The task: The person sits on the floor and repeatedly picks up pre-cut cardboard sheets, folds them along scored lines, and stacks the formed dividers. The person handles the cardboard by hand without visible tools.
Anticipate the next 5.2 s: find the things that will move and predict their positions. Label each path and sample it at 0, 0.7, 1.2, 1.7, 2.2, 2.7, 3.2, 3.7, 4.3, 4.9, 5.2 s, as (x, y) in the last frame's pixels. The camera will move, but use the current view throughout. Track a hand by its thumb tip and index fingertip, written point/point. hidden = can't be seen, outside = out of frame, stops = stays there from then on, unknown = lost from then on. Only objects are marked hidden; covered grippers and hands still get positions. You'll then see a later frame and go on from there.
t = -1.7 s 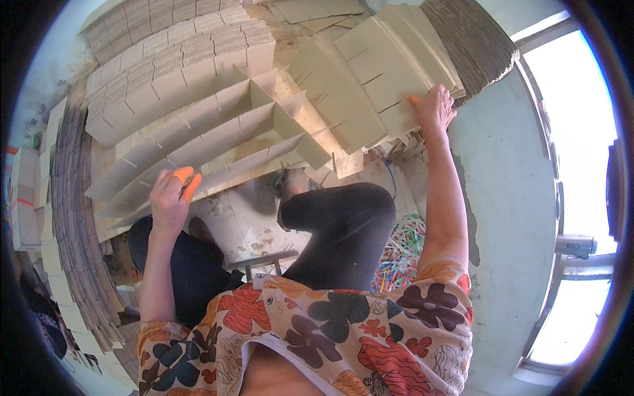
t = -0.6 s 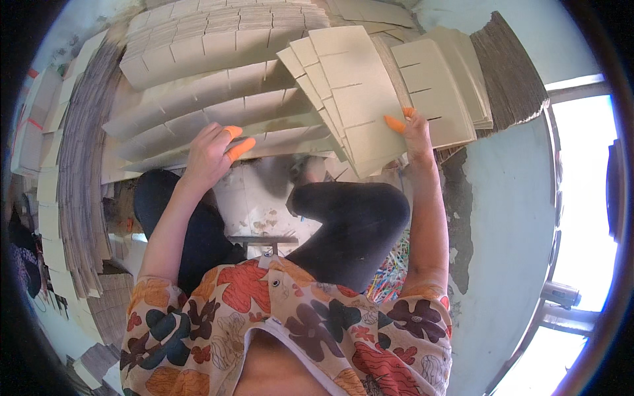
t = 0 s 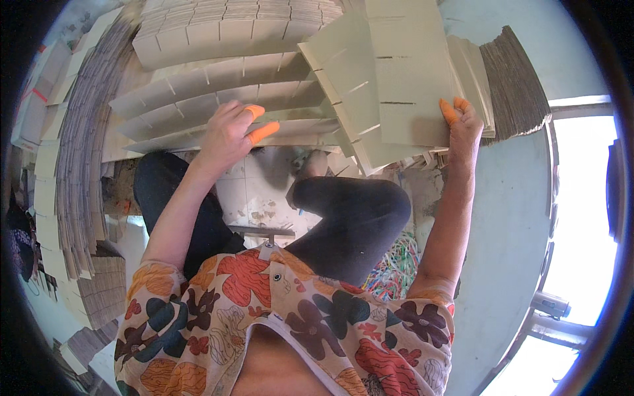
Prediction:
cardboard divider grid: (226, 101) (219, 103) (216, 103) (217, 103) (225, 103) (232, 101) (237, 99) (215, 102) (211, 103) stops
short slotted cardboard sheet: (408, 67) (322, 75) (311, 79) (300, 83) (299, 89) (303, 106) (303, 106) (298, 97) (294, 82) (289, 66) (287, 58)
short slotted cardboard sheet: (352, 84) (352, 84) (352, 84) (352, 84) (352, 84) (352, 84) (356, 101) (344, 76) (279, 82) (270, 79) (262, 89)
left hand: (269, 129)/(259, 114) (292, 128)/(290, 121) (289, 123)/(291, 120) (291, 123)/(289, 120) (252, 57)/(263, 53) (257, 51)/(274, 42) (250, 58)/(257, 36) (247, 125)/(240, 105) (249, 129)/(246, 121) stops
right hand: (443, 102)/(447, 98) (358, 104)/(358, 81) (341, 104)/(339, 78) (329, 122)/(329, 104) (330, 137)/(326, 107) (318, 113)/(327, 103) (386, 101)/(394, 98) (381, 78)/(391, 55) (300, 82)/(300, 46) (291, 84)/(292, 52) (278, 92)/(275, 82)

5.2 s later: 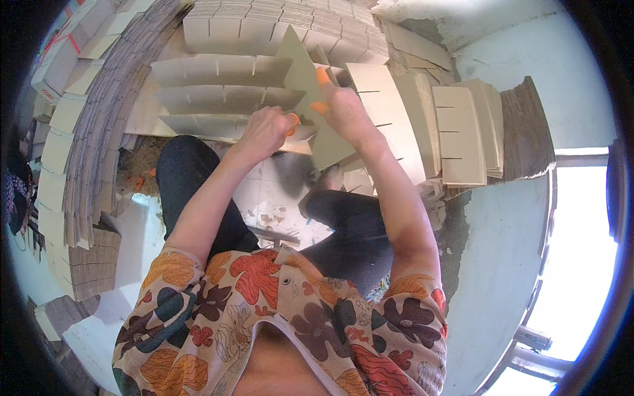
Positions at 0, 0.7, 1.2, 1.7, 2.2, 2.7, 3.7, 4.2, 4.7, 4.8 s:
cardboard divider grid: (253, 99) (266, 100) (274, 104) (273, 105) (251, 102) (243, 96) (257, 101) (272, 104) (270, 106) (265, 105)
short slotted cardboard sheet: (332, 74) (342, 109) (344, 113) (345, 114) hidden hidden hidden (344, 113) stops
short slotted cardboard sheet: (312, 99) (323, 114) (328, 117) (324, 120) (298, 103) (300, 106) (306, 111) (323, 115) (324, 118) (318, 117)
short slotted cardboard sheet: (386, 114) (386, 114) (388, 127) (406, 124) (350, 93) (284, 90) (267, 101) (275, 92) (281, 113) (280, 115)
short slotted cardboard sheet: hidden hidden hidden hidden (385, 117) (385, 117) (385, 117) (389, 124) (439, 100) (415, 97)
left hand: (289, 131)/(288, 124) (294, 132)/(295, 120) (278, 131)/(273, 113) (275, 126)/(267, 109) (256, 128)/(255, 121) (260, 125)/(257, 121) (270, 124)/(270, 112) (266, 139)/(275, 111) (243, 125)/(240, 96) (227, 123)/(223, 101)
right hand: (322, 105)/(322, 95) (363, 120)/(364, 111) (403, 135)/(408, 137) (435, 128)/(432, 126) (381, 94)/(394, 70) (305, 82)/(309, 59) (313, 87)/(320, 77) (408, 137)/(414, 136) (452, 120)/(458, 111) (434, 108)/(449, 88)

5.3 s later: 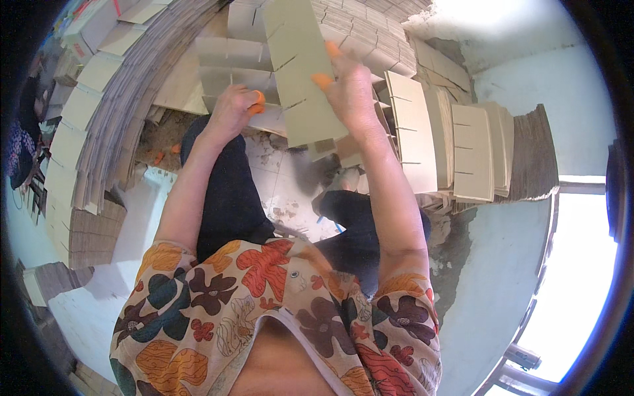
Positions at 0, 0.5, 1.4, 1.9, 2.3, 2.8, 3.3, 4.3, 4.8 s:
cardboard divider grid: (266, 84) (263, 83) (293, 92) (308, 96) (307, 94) (309, 94) (303, 94) (238, 82) (239, 84)
short slotted cardboard sheet: (302, 71) (290, 72) (277, 84) (279, 72) (289, 111) (288, 107) (283, 96) hidden hidden
short slotted cardboard sheet: (411, 129) (411, 129) (411, 129) (411, 136) (424, 141) (430, 130) (435, 125) (257, 64) (244, 65)
left hand: (260, 108)/(258, 104) (262, 107)/(261, 102) (268, 110)/(274, 92) (271, 121)/(287, 89) (272, 119)/(285, 89) (277, 115)/(278, 85) (239, 101)/(234, 76) (227, 101)/(224, 94) (228, 100)/(225, 94)
right hand: (315, 77)/(325, 51) (307, 78)/(314, 51) (340, 79)/(344, 71) (424, 147)/(433, 145) (438, 148)/(436, 152) (446, 140)/(443, 142) (457, 136)/(455, 133) (277, 54)/(285, 42) (264, 53)/(271, 44)

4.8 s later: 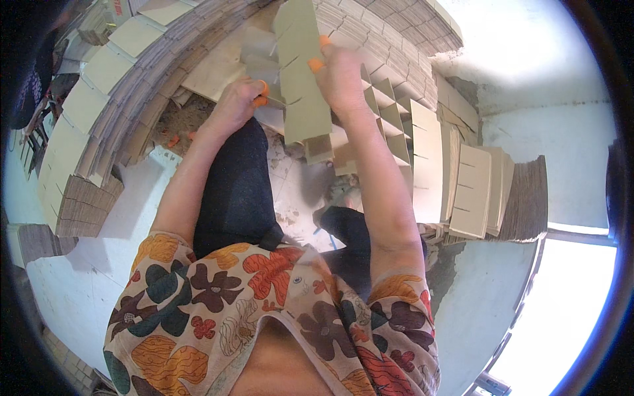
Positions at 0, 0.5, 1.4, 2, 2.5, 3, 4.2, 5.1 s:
cardboard divider grid: (277, 87) (360, 107) (361, 107) (361, 107) (360, 104) (355, 103) (330, 100) (328, 99)
short slotted cardboard sheet: (302, 74) (295, 67) (289, 63) (288, 63) (287, 64) (285, 69) (288, 85) (285, 99)
left hand: (263, 100)/(262, 94) (263, 100)/(262, 95) (267, 104)/(264, 97) (263, 89)/(264, 78) (257, 47)/(260, 41) (259, 45)/(260, 42) (265, 109)/(267, 101) (266, 113)/(270, 95)
right hand: (313, 64)/(322, 58) (307, 65)/(314, 62) (304, 65)/(310, 58) (304, 64)/(308, 64) (303, 70)/(310, 68) (295, 72)/(300, 69) (297, 106)/(300, 99) (301, 114)/(311, 107)

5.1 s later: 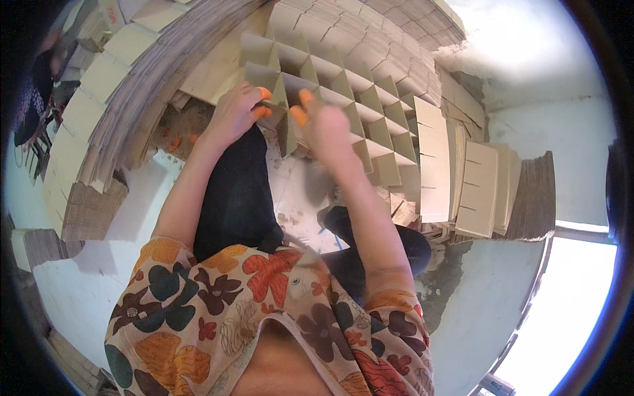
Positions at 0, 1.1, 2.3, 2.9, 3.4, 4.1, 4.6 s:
cardboard divider grid: (327, 97) (352, 104) (101, 84) hidden hidden hidden hidden
short slotted cardboard sheet: (433, 158) (454, 170) (457, 177) (446, 164) (469, 149) (469, 126) (462, 124)
long slotted cardboard strip: hidden hidden hidden (362, 62) (362, 62) (356, 60) (357, 90)
left hand: (264, 114)/(267, 96) (300, 75)/(323, 48) (138, 49)/(140, 44) (171, 52)/(166, 38) (357, 75)/(355, 62) (402, 77)/(404, 77) (410, 122)/(413, 122)
right hand: (299, 113)/(309, 106) (463, 186)/(461, 189) (467, 197)/(465, 209) (457, 172)/(461, 181) (470, 164)/(486, 162) (458, 147)/(476, 145) (448, 141)/(470, 136)

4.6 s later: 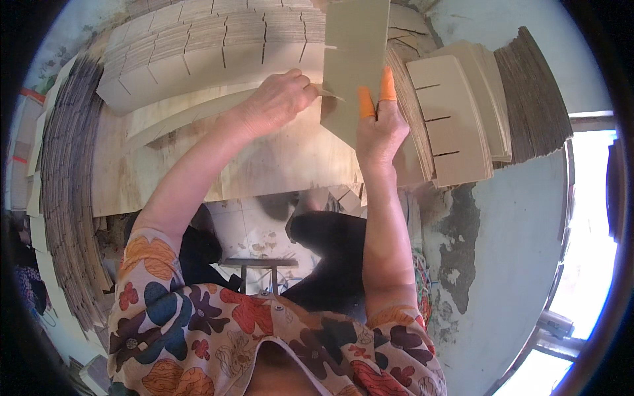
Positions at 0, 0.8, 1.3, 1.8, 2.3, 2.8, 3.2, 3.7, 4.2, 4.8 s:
short slotted cardboard sheet: (355, 64) (345, 64) (350, 62) (343, 54) (339, 55) (334, 57) (333, 56) (335, 62) (331, 61) (333, 73)
long slotted cardboard strip: (218, 106) (222, 138) (241, 146) (275, 137) (274, 136) (274, 141) (275, 144) (277, 153) (277, 153) (277, 159)
long slotted cardboard strip: (218, 67) (218, 67) (218, 67) (218, 67) (207, 64) (208, 81) (222, 98) (268, 101) (269, 104) (271, 118)
left hand: (299, 98)/(303, 96) (302, 115)/(307, 109) (325, 128)/(312, 104) (272, 49)/(278, 35) (277, 53)/(280, 50) (283, 60)/(283, 59) (303, 80)/(302, 77) (277, 50)/(279, 30) (278, 42)/(279, 38) (291, 43)/(292, 41)
right hand: (363, 93)/(390, 67) (352, 122)/(380, 77) (349, 126)/(370, 83) (342, 131)/(369, 84) (341, 132)/(365, 82) (342, 132)/(364, 83) (342, 135)/(357, 88) (342, 148)/(358, 101) (343, 151)/(355, 102) (346, 154)/(357, 106)

